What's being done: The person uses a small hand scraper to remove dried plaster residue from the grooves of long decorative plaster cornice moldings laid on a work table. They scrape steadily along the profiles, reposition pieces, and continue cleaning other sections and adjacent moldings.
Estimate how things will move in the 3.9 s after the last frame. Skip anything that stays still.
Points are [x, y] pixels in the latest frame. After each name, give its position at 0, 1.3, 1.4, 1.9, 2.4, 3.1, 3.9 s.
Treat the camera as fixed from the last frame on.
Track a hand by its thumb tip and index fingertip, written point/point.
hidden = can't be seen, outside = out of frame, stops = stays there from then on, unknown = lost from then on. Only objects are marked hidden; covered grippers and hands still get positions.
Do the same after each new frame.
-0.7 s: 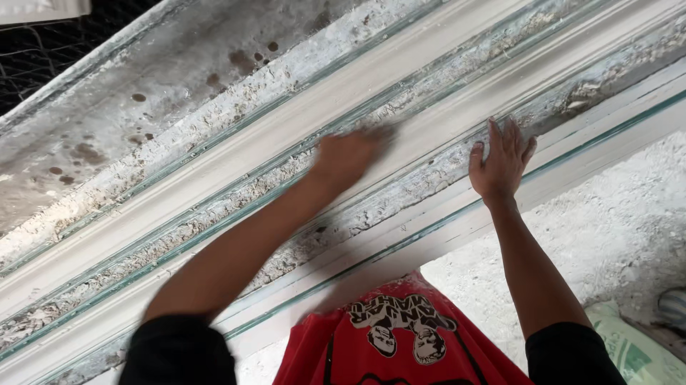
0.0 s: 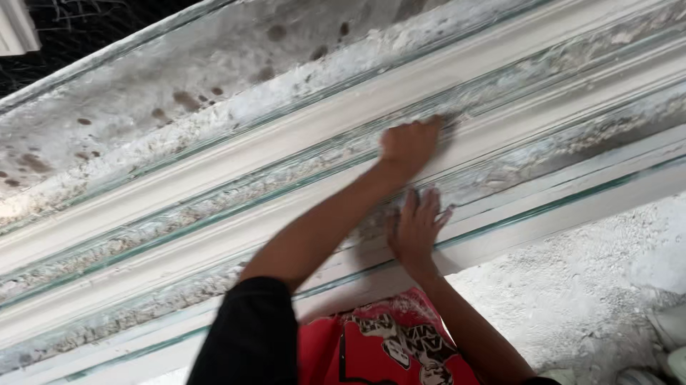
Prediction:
small metal hand scraper: [445, 124] [370, 165] [385, 157] [344, 178] [365, 170] [414, 149] [351, 158]
left hand: [422, 137]/[424, 122] [333, 188]/[348, 171] [353, 177]/[364, 160] [320, 193]/[338, 179] [338, 189]/[359, 171] [405, 171]/[416, 150] [343, 173]/[340, 154]
right hand: [395, 213]/[414, 191] [550, 152]/[563, 129] [551, 152]/[564, 130] [552, 158]/[564, 134] [554, 164]/[564, 138] [550, 162]/[560, 136] [553, 156]/[562, 128]

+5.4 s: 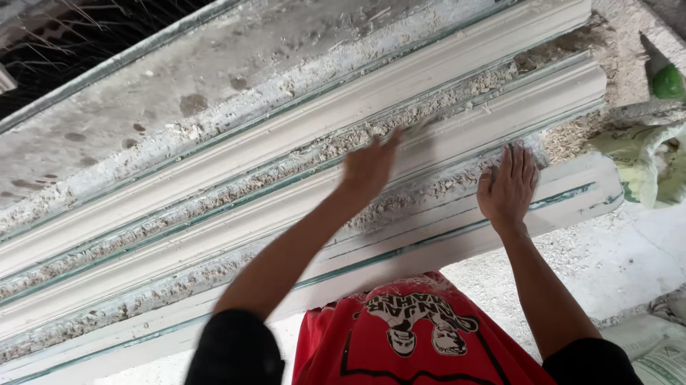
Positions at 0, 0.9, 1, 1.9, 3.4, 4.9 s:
small metal hand scraper: [407, 134] [350, 168] [397, 151] [513, 101] [475, 99] [512, 77]
left hand: [383, 152]/[395, 128] [332, 183]/[342, 166] [379, 165]/[391, 149] [482, 123]/[482, 119] [456, 116]/[453, 94] [485, 99]/[493, 81]
right hand: [489, 167]/[508, 142] [479, 175]/[506, 153] [479, 175]/[505, 152] [475, 178]/[502, 156] [434, 238]/[442, 228] [478, 172]/[498, 148]

